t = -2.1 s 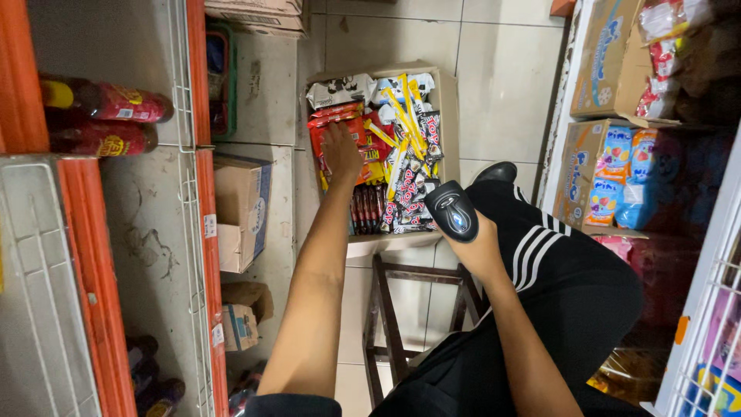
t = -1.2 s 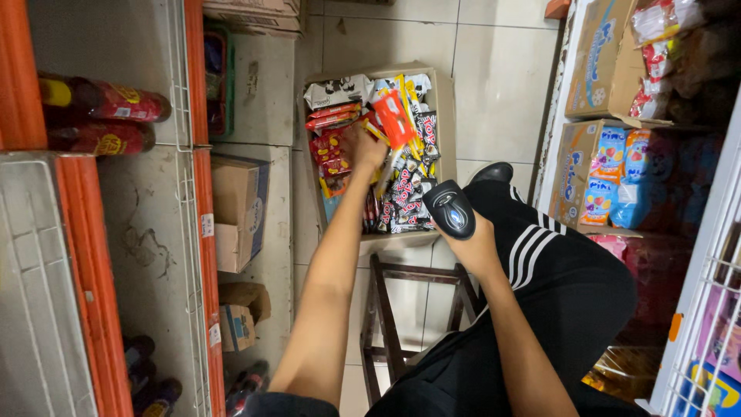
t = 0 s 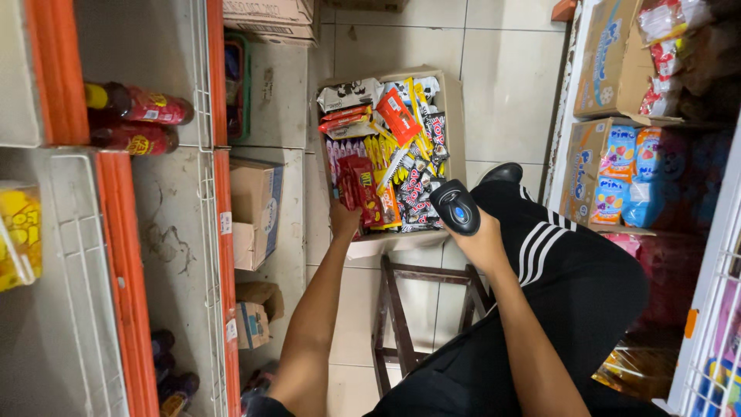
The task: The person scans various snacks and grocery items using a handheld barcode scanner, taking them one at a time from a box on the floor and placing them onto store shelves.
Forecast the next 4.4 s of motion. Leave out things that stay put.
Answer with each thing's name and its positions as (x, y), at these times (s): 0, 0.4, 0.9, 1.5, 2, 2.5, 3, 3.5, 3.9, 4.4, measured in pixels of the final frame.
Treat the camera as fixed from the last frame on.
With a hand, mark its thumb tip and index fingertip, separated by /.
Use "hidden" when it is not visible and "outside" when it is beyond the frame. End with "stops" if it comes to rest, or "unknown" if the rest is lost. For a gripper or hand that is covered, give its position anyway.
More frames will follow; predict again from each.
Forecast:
black handheld barcode scanner: (456, 207) (457, 223) (583, 299) outside outside outside outside outside outside outside
red Ritz cracker pack: (364, 191) (387, 175) (704, 262) hidden outside outside outside outside outside outside
left hand: (362, 204)/(338, 196) (395, 187)/(395, 179) (521, 123)/(594, 134) outside outside outside outside outside outside outside
right hand: (441, 222)/(452, 205) (457, 243)/(463, 228) (597, 333)/(614, 300) outside outside outside outside outside outside outside

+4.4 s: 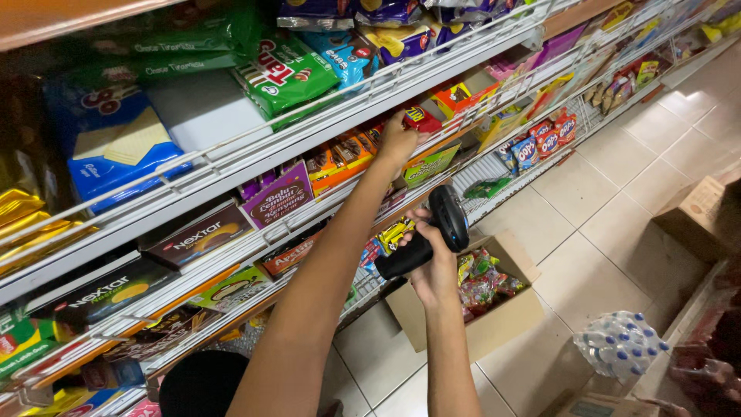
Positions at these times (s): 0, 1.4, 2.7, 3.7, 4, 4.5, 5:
black handheld barcode scanner: (438, 228) (315, 274) outside outside outside outside outside
red Ritz cracker pack: (396, 123) (370, 183) stops
left hand: (416, 134)/(407, 109) (230, 290)/(246, 275) outside outside outside outside outside
right hand: (421, 226)/(419, 212) (293, 304)/(291, 277) outside outside outside outside outside

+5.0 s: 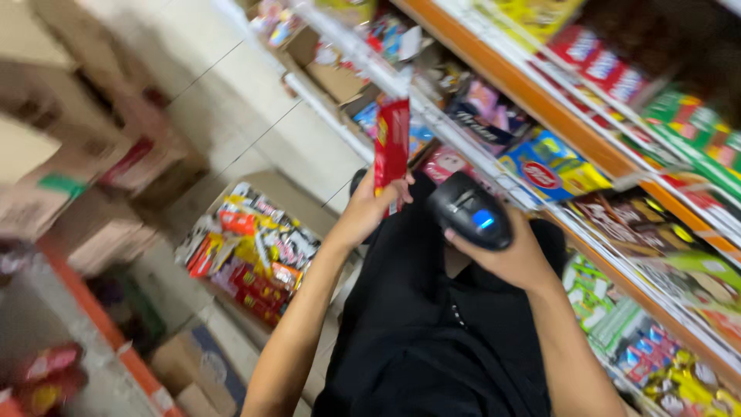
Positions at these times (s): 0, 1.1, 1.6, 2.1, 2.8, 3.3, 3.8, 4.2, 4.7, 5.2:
black handheld barcode scanner: (471, 212) outside outside outside outside (681, 293) (328, 267) (274, 287) (288, 280) (291, 276)
red Ritz cracker pack: (391, 151) outside outside outside outside stops
red Ritz cracker pack: (255, 284) (255, 284) (255, 284) (255, 284) (255, 284) (255, 284) (255, 284) (255, 284) (249, 302) (246, 304)
left hand: (402, 180)/(408, 163) outside outside outside outside (664, 248)/(676, 243) (257, 267)/(260, 258) (249, 315)/(236, 314) (272, 291)/(249, 303) (277, 294)/(248, 302)
right hand: (452, 236)/(465, 206) outside outside outside outside (634, 307)/(647, 289) (345, 291)/(331, 262) (292, 303)/(278, 281) (301, 295)/(291, 276) (302, 292)/(298, 276)

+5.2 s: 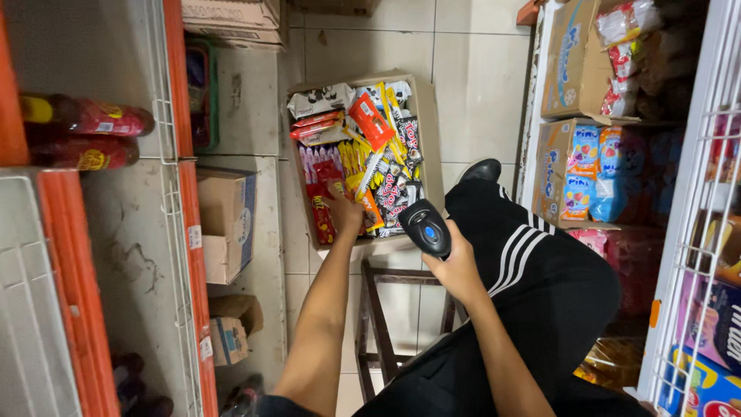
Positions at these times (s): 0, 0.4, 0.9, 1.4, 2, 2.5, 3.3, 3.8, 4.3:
black handheld barcode scanner: (425, 228) (458, 240) (565, 358) outside outside outside outside outside outside
red Ritz cracker pack: (332, 186) (382, 205) (544, 241) outside outside outside outside outside outside
left hand: (359, 196)/(328, 179) (383, 209)/(388, 178) (529, 223)/(560, 209) (631, 337)/(709, 343) outside outside outside outside outside
right hand: (423, 253)/(432, 235) (453, 256)/(463, 238) (573, 387)/(590, 357) outside/(697, 391) outside outside outside outside outside

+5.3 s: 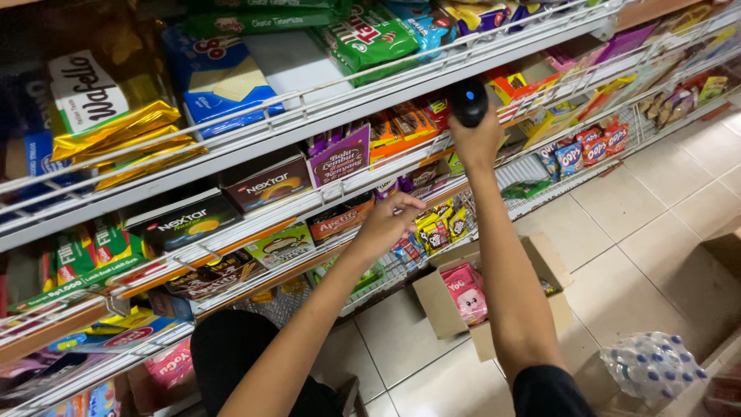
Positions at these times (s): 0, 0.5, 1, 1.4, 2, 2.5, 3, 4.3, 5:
black handheld barcode scanner: (468, 101) (307, 274) outside outside outside outside outside outside outside
left hand: (415, 209)/(422, 207) (235, 294)/(245, 278) outside outside outside outside outside outside outside
right hand: (451, 115)/(475, 101) (299, 294)/(299, 273) outside outside outside outside outside outside outside

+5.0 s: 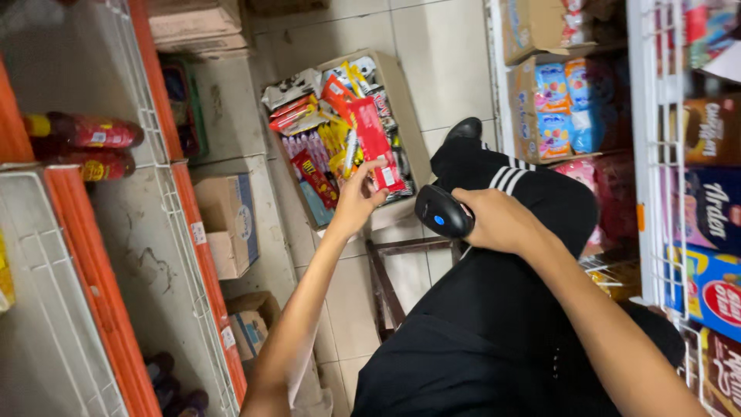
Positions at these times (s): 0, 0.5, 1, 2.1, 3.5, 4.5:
black handheld barcode scanner: (443, 213) (567, 207) outside outside outside outside
red Ritz cracker pack: (376, 144) (535, 79) outside outside outside outside
left hand: (386, 196)/(381, 167) (462, 164)/(499, 97) (582, 239)/(672, 137) outside outside outside
right hand: (459, 229)/(459, 213) (586, 234)/(590, 193) (700, 264)/outside outside outside outside

